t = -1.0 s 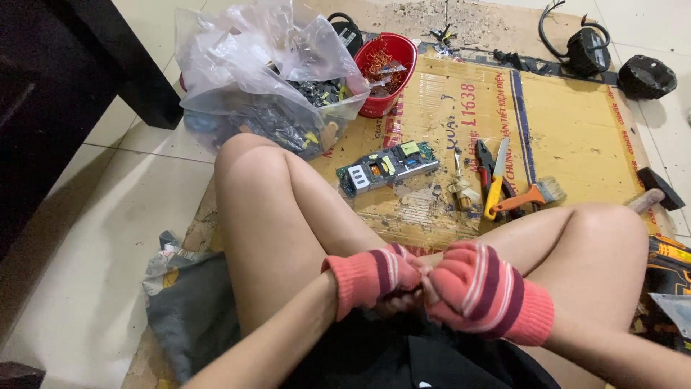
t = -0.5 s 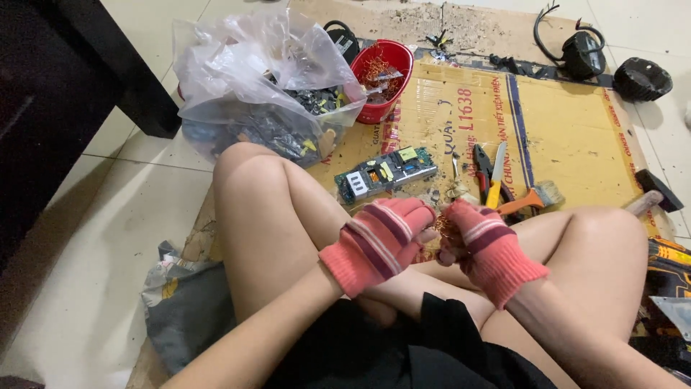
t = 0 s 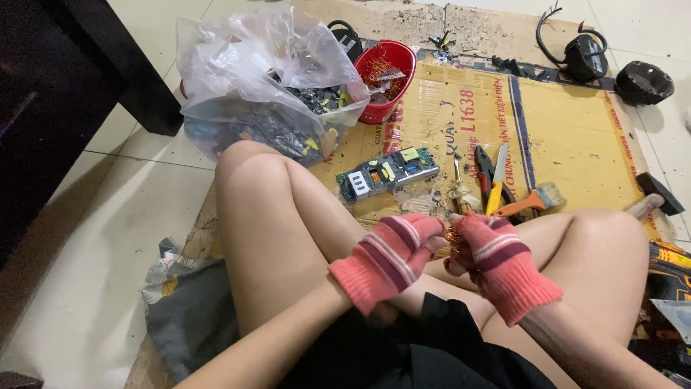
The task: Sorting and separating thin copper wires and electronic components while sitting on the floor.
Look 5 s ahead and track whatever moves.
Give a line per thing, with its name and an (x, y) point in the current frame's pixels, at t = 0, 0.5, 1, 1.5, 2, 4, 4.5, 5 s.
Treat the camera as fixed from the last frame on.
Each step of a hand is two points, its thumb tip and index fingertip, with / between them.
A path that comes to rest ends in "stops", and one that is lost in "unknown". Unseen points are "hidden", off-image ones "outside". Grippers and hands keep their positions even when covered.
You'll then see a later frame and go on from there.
tangled copper wire bunch: (453, 238) (459, 248) (449, 233) (436, 212) (426, 47) hidden hidden hidden
left hand: (443, 234)/(443, 239) (445, 267)/(439, 249) (433, 239)/(430, 244) (415, 231)/(402, 218) (401, 236)/(396, 227) (383, 149)/(383, 148) (381, 148)/(381, 145) (398, 141)/(402, 144)
right hand: (454, 217)/(458, 222) (446, 231)/(459, 247) (449, 206)/(454, 225) (435, 204)/(440, 198) (442, 28)/(423, 44) (474, 138)/(454, 132) (397, 80)/(392, 92) (407, 152)/(394, 172)

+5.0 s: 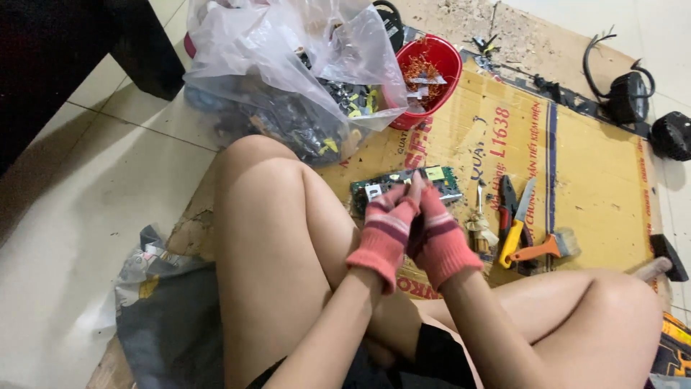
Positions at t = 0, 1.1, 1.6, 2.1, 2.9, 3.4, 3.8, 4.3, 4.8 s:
green circuit board: (406, 188) (406, 188) (406, 188) (406, 188) (406, 188) (406, 188) (420, 194) (406, 213) (404, 236)
screwdriver with wrapped beige handle: (480, 224) (480, 224) (480, 224) (480, 224) (480, 224) (480, 224) (497, 223) (507, 222) (499, 268)
left hand: (435, 180)/(434, 179) (465, 244)/(465, 237) (458, 248)/(458, 235) (459, 247)/(459, 235) (446, 238)/(448, 235) (438, 238)/(441, 230) (438, 223)/(426, 186) (428, 236)/(423, 206) (426, 267)/(432, 229)
right hand: (430, 179)/(410, 194) (505, 184)/(468, 181) (548, 180)/(529, 182) (547, 193)/(528, 193) (517, 222)/(516, 214) (522, 246)/(521, 234) (494, 236)/(509, 230) (511, 240)/(511, 227) (508, 287)/(507, 268)

